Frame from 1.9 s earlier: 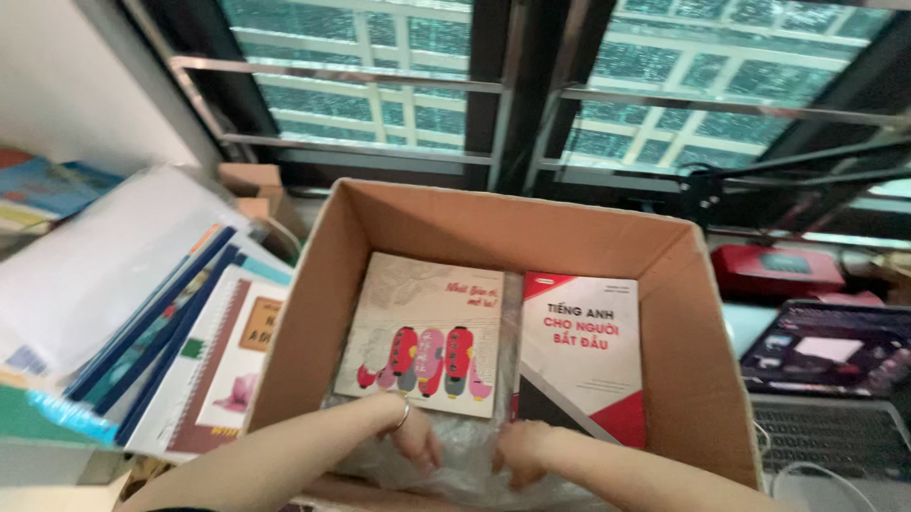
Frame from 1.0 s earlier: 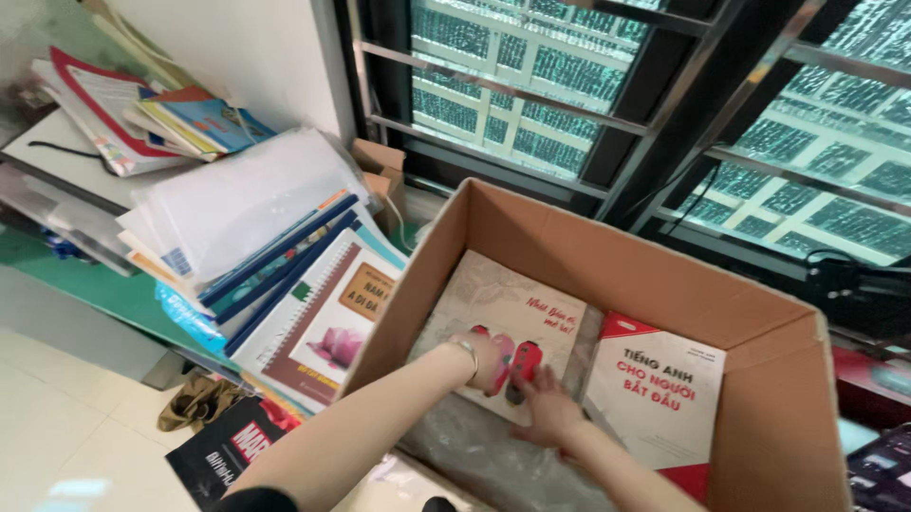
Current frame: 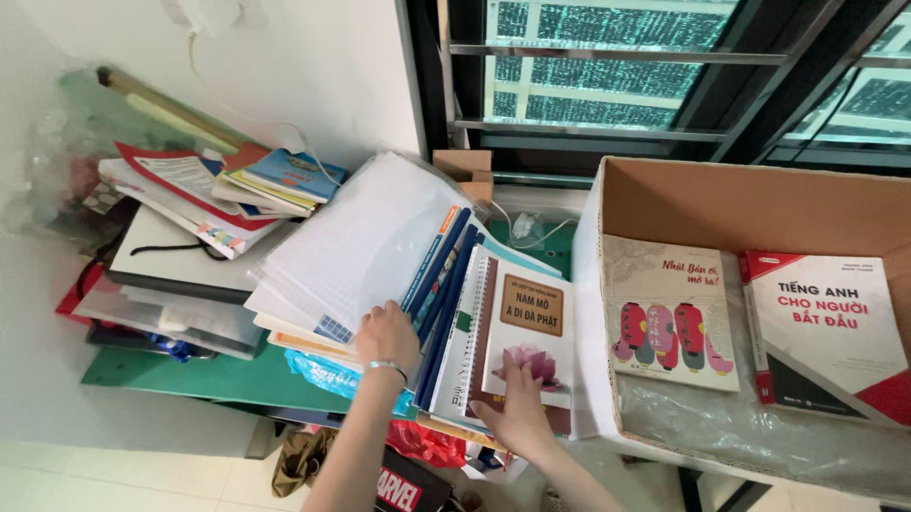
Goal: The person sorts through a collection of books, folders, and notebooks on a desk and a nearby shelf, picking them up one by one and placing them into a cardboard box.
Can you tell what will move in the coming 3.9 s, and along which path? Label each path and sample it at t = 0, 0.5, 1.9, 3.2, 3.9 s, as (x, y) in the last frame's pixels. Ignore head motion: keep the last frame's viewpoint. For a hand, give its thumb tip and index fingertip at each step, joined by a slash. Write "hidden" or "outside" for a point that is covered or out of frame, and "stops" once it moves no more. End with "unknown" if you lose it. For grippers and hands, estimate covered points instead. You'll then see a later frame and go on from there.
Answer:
TOEIC 100 reading book: hidden hidden (863, 362) (835, 325) (835, 325)
spiral notebook with lotus cover: (524, 341) (526, 332) (538, 326) (538, 326) (530, 333)
left hand: (409, 314)/(394, 316) (419, 284)/(414, 269) (747, 369)/(736, 335) (535, 289)/(529, 276) (474, 334)/(480, 330)
right hand: (475, 404)/(508, 354) (474, 360)/(505, 324) (884, 362)/(896, 357) (730, 300)/(737, 261) (481, 390)/(495, 323)

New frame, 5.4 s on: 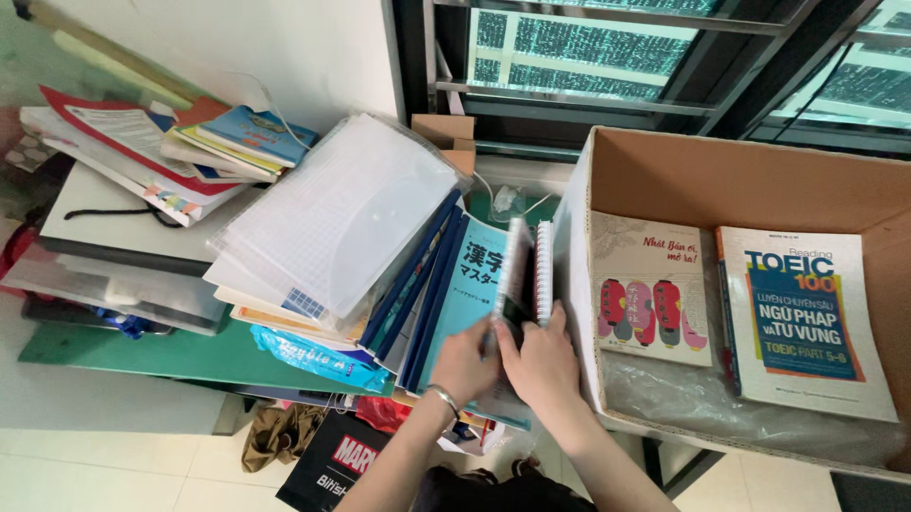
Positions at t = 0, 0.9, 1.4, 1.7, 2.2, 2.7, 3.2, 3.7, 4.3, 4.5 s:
spiral notebook with lotus cover: (545, 277) (514, 321) (514, 321) (514, 321) (514, 321) (514, 321) (514, 321) (514, 321) (547, 323) (554, 331)
white Japanese textbook with green stripe: (512, 282) (656, 270) (644, 289) (624, 282) (644, 299) hidden hidden hidden hidden hidden
teal Kanji N3 book: (470, 299) (470, 299) (470, 299) (470, 299) (467, 248) (636, 201) (650, 300) (624, 288) (646, 274) (646, 274)
left hand: (497, 351)/(495, 319) (543, 280)/(549, 256) (451, 345)/(428, 323) (453, 334)/(428, 317) (414, 278)/(405, 257) (478, 245)/(484, 234) (458, 343)/(434, 327) (455, 337)/(439, 327) (544, 359)/(528, 322) (463, 329)/(423, 301)
right hand: (499, 330)/(528, 328) (728, 277)/(717, 254) (675, 289)/(673, 280) (630, 284)/(667, 274) (596, 245)/(598, 209) (699, 224)/(677, 199) (694, 306)/(683, 294) (654, 296)/(694, 269) (530, 310)/(505, 311) (559, 308)/(553, 316)

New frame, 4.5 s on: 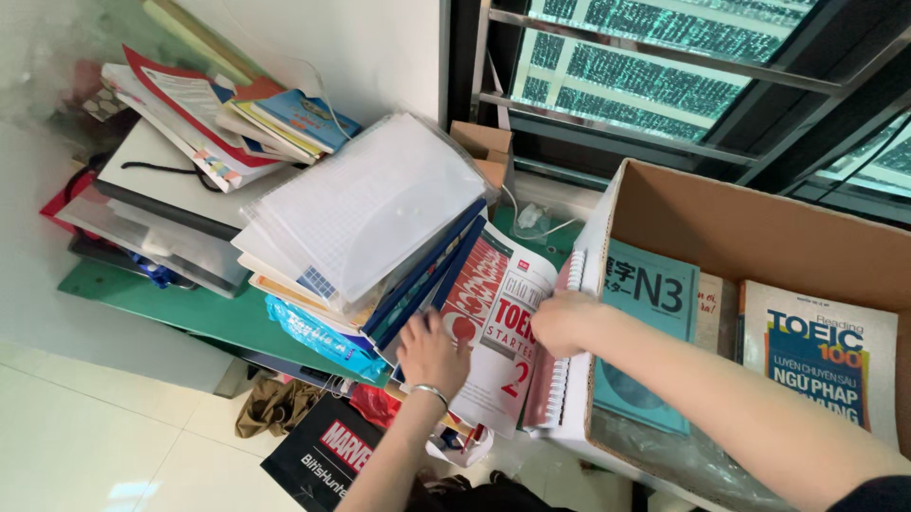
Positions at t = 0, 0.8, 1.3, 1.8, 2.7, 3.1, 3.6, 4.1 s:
spiral notebook with lotus cover: (555, 363) (568, 371) (566, 374) (562, 375) (554, 370) (550, 367) (541, 382) (528, 357)
red and white TOEIC Starter 2 book: (491, 324) (542, 334) (550, 337) (546, 338) (547, 326) (546, 323) (544, 310) (472, 289)
white printed text booklet: hidden (481, 324) (533, 343) (533, 352) hidden hidden hidden hidden
white vocabulary booklet with blue spine: hidden hidden (477, 325) (477, 325) (528, 331) (530, 322) (528, 309) (436, 274)
TOEIC Starter 1 book: hidden hidden hidden hidden (476, 312) (508, 297) (521, 294) (423, 280)
left hand: (465, 343)/(432, 308) (457, 362)/(421, 332) (525, 358)/(534, 343) (445, 341)/(426, 315) (444, 315)/(418, 291) (498, 338)/(495, 317) (546, 366)/(508, 330) (451, 307)/(450, 294)
right hand: (563, 340)/(555, 347) (537, 316)/(528, 293) (540, 303)/(552, 298) (547, 307)/(544, 302) (527, 296)/(546, 289) (533, 284)/(546, 279) (538, 283)/(549, 285) (506, 279)/(539, 234)

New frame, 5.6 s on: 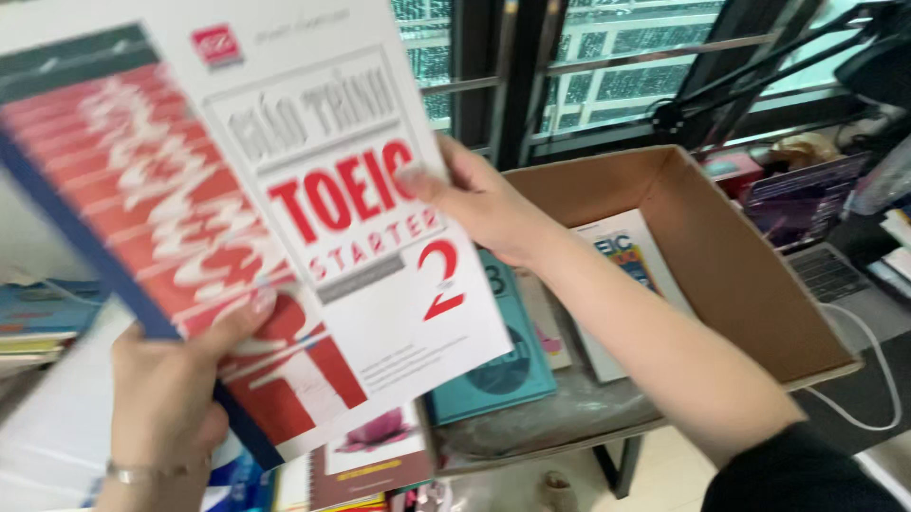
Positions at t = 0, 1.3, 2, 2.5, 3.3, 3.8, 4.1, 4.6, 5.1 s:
red and white TOEIC Starter 2 book: (263, 213) (589, 296) (590, 298) (612, 258) stops
left hand: (257, 312)/(226, 279) (567, 299)/(536, 291) (563, 292)/(529, 261) outside outside outside outside (907, 231)/(882, 224) (901, 249)/(884, 254)
right hand: (409, 182)/(393, 151) (578, 261)/(617, 210) (584, 270)/(606, 225) outside outside outside outside outside outside

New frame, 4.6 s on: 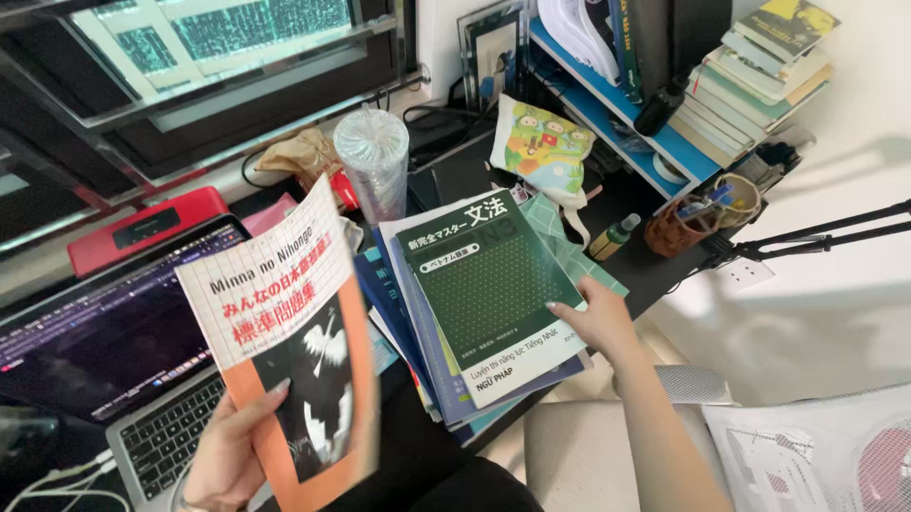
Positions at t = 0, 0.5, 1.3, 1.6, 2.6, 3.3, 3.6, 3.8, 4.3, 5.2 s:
orange Minna no Nihongo workbook: (292, 348) (354, 382) (456, 400) (493, 407) (547, 315) hidden hidden hidden hidden hidden
dark green N3 grammar book: (491, 296) (477, 314) (398, 379) (398, 383) (555, 341) (411, 299) outside outside outside outside
blue TRY N3 book: (444, 384) (466, 353) (499, 308) (493, 335) (516, 284) hidden hidden hidden hidden hidden
left hand: (280, 390)/(288, 360) (345, 377)/(359, 367) (346, 391)/(351, 381) (339, 391)/(371, 386) (460, 351)/(468, 328) (334, 386)/(287, 336) outside outside outside outside
right hand: (553, 307)/(572, 297) (552, 365)/(565, 351) (516, 336)/(541, 318) (514, 376)/(513, 353) (562, 353)/(588, 252) (462, 303)/(466, 253) (98, 440)/(86, 368) outside outside outside

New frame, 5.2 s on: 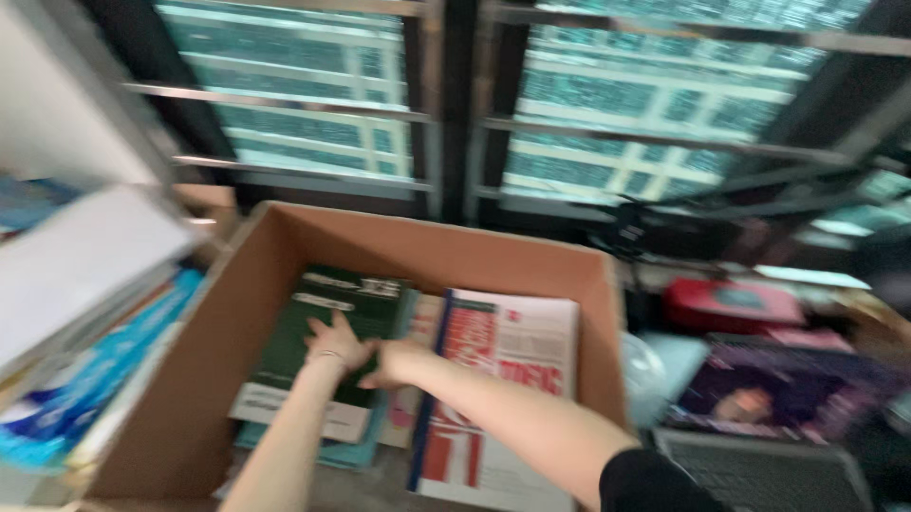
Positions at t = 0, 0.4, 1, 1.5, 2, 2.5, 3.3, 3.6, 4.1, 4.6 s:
dark green N3 grammar book: (325, 348) (557, 386) hidden hidden hidden hidden hidden hidden hidden hidden
left hand: (383, 342)/(332, 300) outside/(794, 422) outside outside outside outside/(886, 443) outside outside outside outside
right hand: (362, 389)/(370, 351) outside/(780, 491) outside outside outside outside outside outside outside outside

